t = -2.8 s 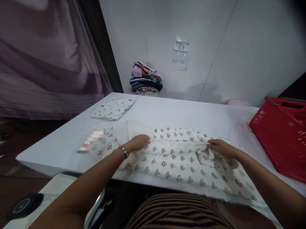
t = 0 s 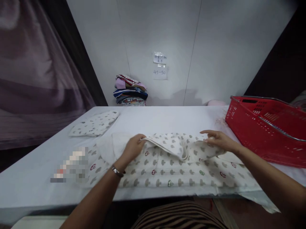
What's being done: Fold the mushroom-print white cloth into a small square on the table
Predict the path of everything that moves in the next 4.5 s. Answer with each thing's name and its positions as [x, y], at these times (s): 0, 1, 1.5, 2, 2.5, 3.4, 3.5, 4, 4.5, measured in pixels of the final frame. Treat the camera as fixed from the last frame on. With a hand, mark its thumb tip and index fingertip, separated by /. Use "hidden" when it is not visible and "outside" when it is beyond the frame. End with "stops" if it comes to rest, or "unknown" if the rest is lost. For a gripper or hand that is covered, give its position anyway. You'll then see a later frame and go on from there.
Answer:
white mushroom-print cloth: [165, 162] [184, 113] [176, 139] [168, 109] [178, 100] [170, 135] [169, 137] [172, 138] [169, 139]
left hand: [145, 140]/[147, 141] [77, 25]/[76, 37] [78, 51]/[71, 69] unknown

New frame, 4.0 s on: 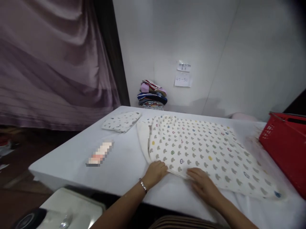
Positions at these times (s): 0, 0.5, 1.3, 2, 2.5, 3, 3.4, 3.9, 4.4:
white mushroom-print cloth: [194, 148] [190, 148] [189, 147] [184, 147] [179, 145] [172, 141] [166, 139] [165, 139] [159, 136]
smartphone with lit screen: [100, 153] [100, 153] [100, 153] [100, 153] [100, 153] [100, 153] [100, 153] [102, 153] [79, 151]
left hand: [168, 171]/[164, 173] [160, 170]/[162, 172] [149, 148]/[155, 147] [122, 138]/[126, 138] [121, 151]/[126, 145] [123, 150]/[121, 144] [123, 149]/[117, 142] [107, 157]/[96, 150] [80, 156]/[74, 151]
right hand: [194, 183]/[186, 174] [170, 174]/[165, 177] [175, 159]/[176, 163] [171, 175]/[170, 181] [162, 178]/[161, 180] [123, 141]/[125, 143] [126, 142]/[129, 145] stops

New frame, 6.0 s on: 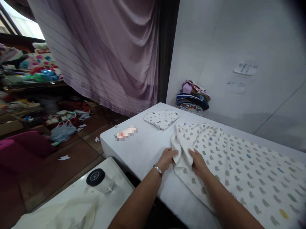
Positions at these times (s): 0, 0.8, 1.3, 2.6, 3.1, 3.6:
white mushroom-print cloth: [237, 167] [232, 167] [229, 167] [221, 162] [212, 156] [198, 152]
left hand: [179, 151]/[176, 149] [164, 143]/[163, 135] [163, 143]/[163, 134] [148, 137]/[147, 134] [149, 140]/[149, 133] [148, 140]/[149, 135]
right hand: [187, 149]/[186, 148] [166, 146]/[166, 142] [164, 143]/[161, 141] unknown

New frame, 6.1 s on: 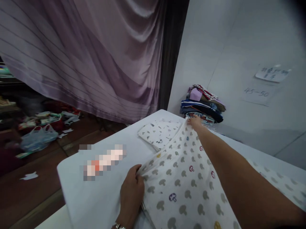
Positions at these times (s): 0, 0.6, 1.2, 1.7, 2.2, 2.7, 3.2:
white mushroom-print cloth: [203, 181] [211, 183] [210, 184] [203, 178] [202, 178] [203, 178] [230, 183]

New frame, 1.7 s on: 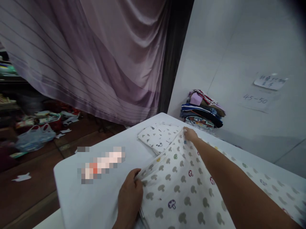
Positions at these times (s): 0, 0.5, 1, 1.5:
white mushroom-print cloth: [203, 184] [202, 184] [203, 184] [231, 191]
right hand: [186, 132]/[184, 128] [185, 130]/[183, 126] [181, 132]/[182, 130] [174, 144]/[174, 138]

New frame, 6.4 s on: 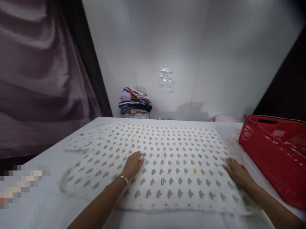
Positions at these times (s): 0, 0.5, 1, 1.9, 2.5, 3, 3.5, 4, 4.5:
white mushroom-print cloth: [163, 162] [168, 165] [161, 163] [155, 160] [156, 163] [163, 163] [165, 162] stops
left hand: [141, 159]/[142, 156] [122, 182]/[122, 172] [52, 201]/[54, 200] [60, 194]/[64, 195] [63, 188]/[63, 193] [99, 190]/[100, 188] [117, 193]/[119, 191] [119, 189]/[119, 191] [119, 183]/[119, 188]

